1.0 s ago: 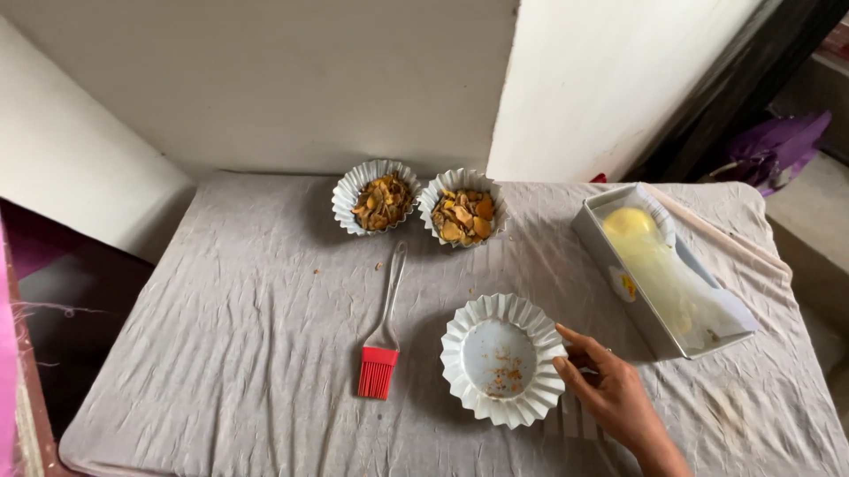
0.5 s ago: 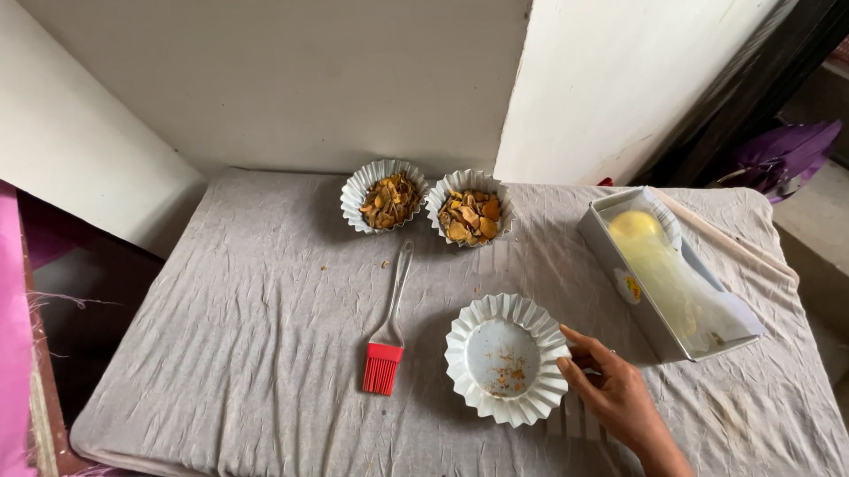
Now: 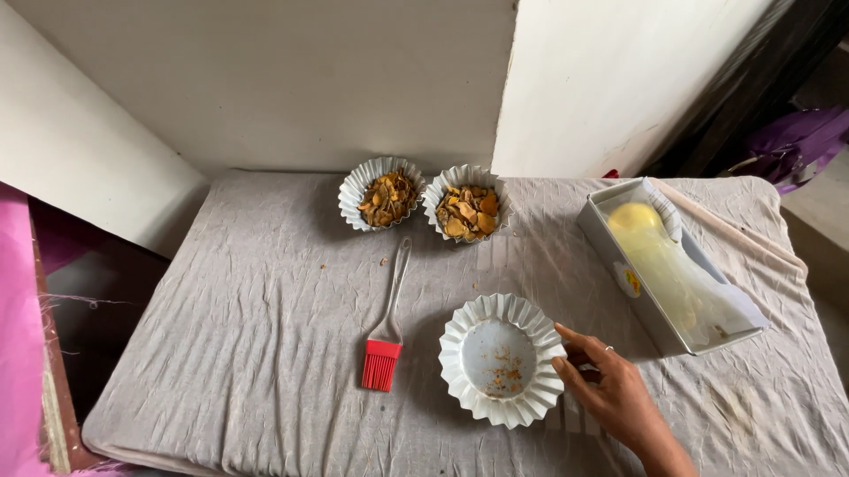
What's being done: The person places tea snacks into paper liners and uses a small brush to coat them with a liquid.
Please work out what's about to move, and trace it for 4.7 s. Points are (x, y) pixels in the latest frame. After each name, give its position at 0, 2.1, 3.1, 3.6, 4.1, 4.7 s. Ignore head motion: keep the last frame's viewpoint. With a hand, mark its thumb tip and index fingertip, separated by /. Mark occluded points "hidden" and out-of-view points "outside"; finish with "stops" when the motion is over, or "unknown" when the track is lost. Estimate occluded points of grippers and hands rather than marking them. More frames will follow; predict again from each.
large fluted metal tin with crumbs: (501, 359) (496, 339) stops
small fluted tin of dried slices: hidden outside (231, 192) stops
medium fluted tin of dried slices: hidden hidden hidden hidden outside (200, 272)
left hand: (120, 472)/(126, 446) (158, 424)/(107, 388) (185, 347)/(145, 338) unknown

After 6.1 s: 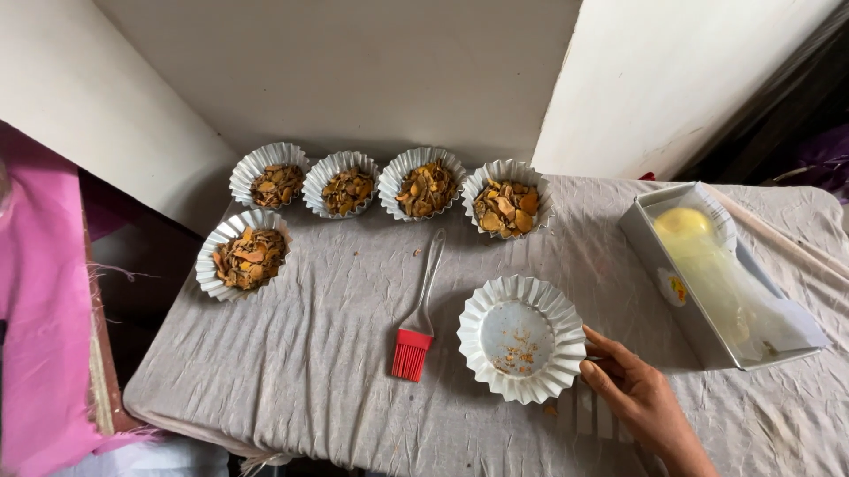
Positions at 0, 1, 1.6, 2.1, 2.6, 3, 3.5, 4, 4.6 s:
large fluted metal tin with crumbs: (521, 338) (522, 341) (521, 339) (522, 337) (587, 315) (588, 315) (584, 316) (584, 316) (578, 313)
red silicone brush with clear handle: (421, 313) (421, 313) (421, 313) (421, 313) (423, 331) (425, 344) (387, 403) (316, 365) (352, 273)
large fluted tin of dried slices: hidden hidden hidden (245, 323) (468, 280) (464, 286) (464, 286) (440, 267) (445, 273)
right hand: (586, 368)/(583, 329) (589, 369)/(581, 332) (588, 368)/(582, 330) (584, 361)/(584, 324) (647, 350)/(659, 321) (653, 346)/(665, 318) (597, 359)/(604, 331) (470, 318)/(447, 310) (606, 352)/(635, 317)

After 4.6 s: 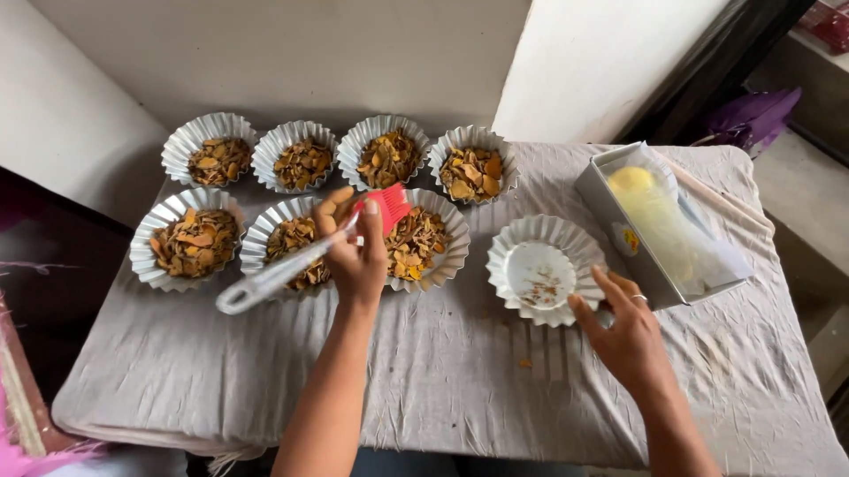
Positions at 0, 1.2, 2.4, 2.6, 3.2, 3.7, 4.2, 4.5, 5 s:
large fluted metal tin with crumbs: (545, 269) (521, 262) stops
red silicone brush with clear handle: (322, 245) (320, 256) (348, 249) (346, 249) (364, 249) (352, 250) (354, 244) stops
round dried orange slice: hidden (424, 221) (527, 268) stops
small dried orange piece: (524, 363) (524, 363) (518, 368) (507, 356) (443, 232) (530, 253) stops
left hand: (375, 211)/(356, 200) (382, 221)/(371, 208) (395, 224)/(387, 211) (395, 224)/(388, 211) (420, 230)/(412, 218) (399, 225)/(392, 211) stops
right hand: (574, 301)/(596, 268) (435, 236)/(435, 236) (553, 374)/(534, 376) (520, 358)/(510, 355) (435, 238)/(434, 229) (482, 413)/(472, 386) (484, 431)/(478, 425) (526, 345)/(488, 310) (512, 335)/(493, 341)

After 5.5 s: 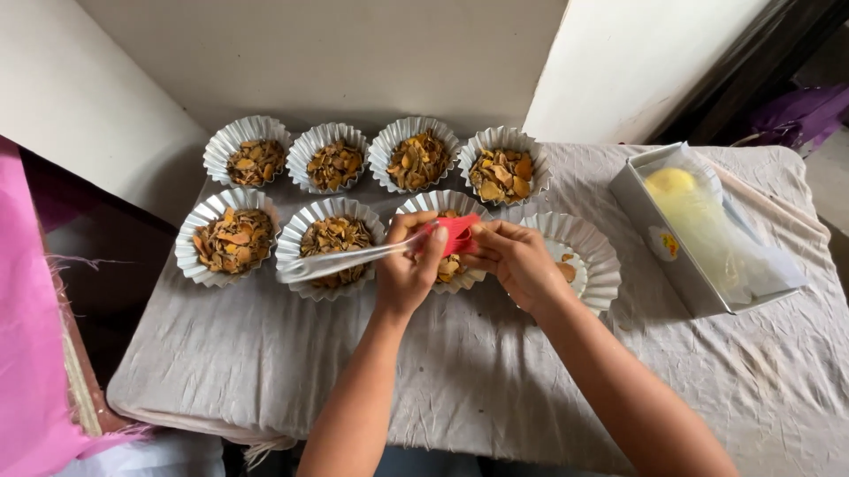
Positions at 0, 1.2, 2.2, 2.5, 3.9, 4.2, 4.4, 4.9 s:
red silicone brush with clear handle: (386, 250) (393, 245) (367, 245) (367, 243) (363, 232) (370, 239) (400, 239) (379, 239)
left hand: (443, 231)/(434, 219) (438, 222)/(430, 211) (410, 209)/(397, 197) (408, 207)/(396, 195) (413, 207)/(403, 200) (428, 215)/(419, 207) (447, 222)/(441, 213) (425, 211)/(416, 202)
right hand: (474, 228)/(473, 237) (473, 235)/(471, 232) (446, 249)/(454, 246) (452, 247)/(452, 245) (463, 262)/(460, 242) (469, 234)/(467, 226) (482, 218)/(476, 213) (486, 229)/(478, 222)

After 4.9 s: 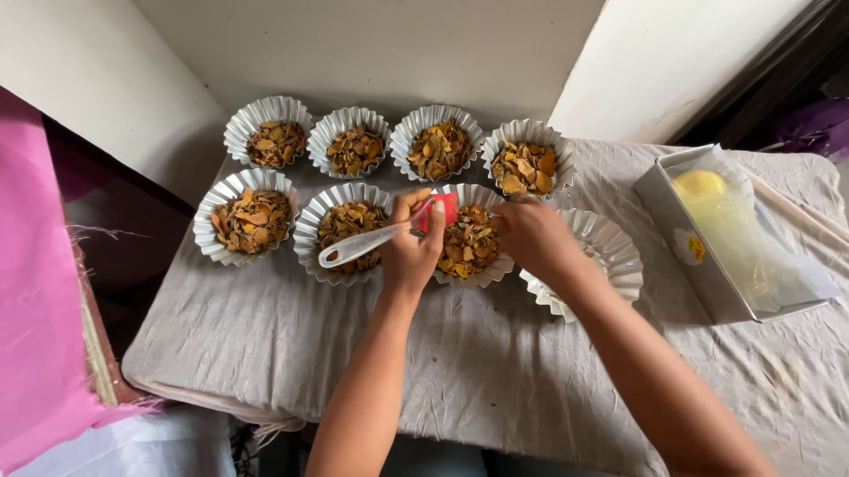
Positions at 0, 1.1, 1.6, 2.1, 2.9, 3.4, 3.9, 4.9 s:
red silicone brush with clear handle: (393, 231) (390, 236) (389, 235) (390, 232) (389, 230) (384, 221) (381, 227) (373, 233)
left hand: (441, 203)/(432, 194) (436, 205)/(427, 194) (444, 208)/(435, 198) (437, 209)/(429, 199) (436, 204)/(426, 195) (438, 207)/(432, 201) (429, 204)/(420, 197) (419, 200)/(408, 193)
right hand: (500, 225)/(492, 218) (493, 233)/(487, 222) (479, 226)/(475, 218) (569, 259)/(563, 248) (467, 243)/(470, 235) (540, 236)/(544, 238) (475, 257)/(464, 244) (467, 235)/(452, 218)

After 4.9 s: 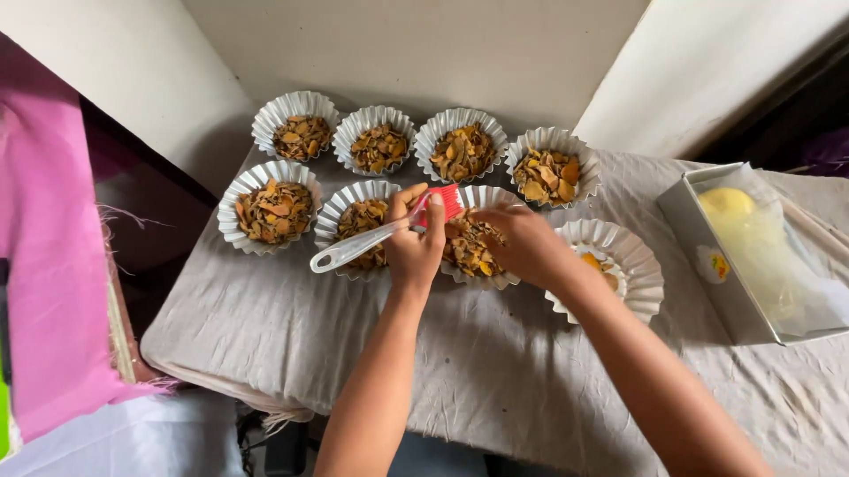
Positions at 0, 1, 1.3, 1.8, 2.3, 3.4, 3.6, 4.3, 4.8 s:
red silicone brush with clear handle: (391, 229) (423, 235) (402, 232) (401, 232) (398, 223) (414, 226) (406, 225) (404, 228) (423, 230)
dried orange slice: hidden hidden hidden hidden hidden hidden hidden (491, 216) (518, 215)
left hand: (438, 200)/(428, 192) (464, 210)/(458, 200) (443, 202)/(433, 191) (443, 200)/(432, 190) (448, 203)/(441, 194) (466, 208)/(460, 201) (452, 202)/(444, 195) (460, 209)/(453, 201) (474, 217)/(467, 210)
right hand: (483, 237)/(469, 220) (514, 224)/(515, 219) (572, 247)/(574, 241) (471, 247)/(474, 237) (543, 248)/(549, 242) (531, 210)/(531, 214) (547, 248)/(547, 238) (492, 222)/(492, 217) (517, 236)/(523, 230)

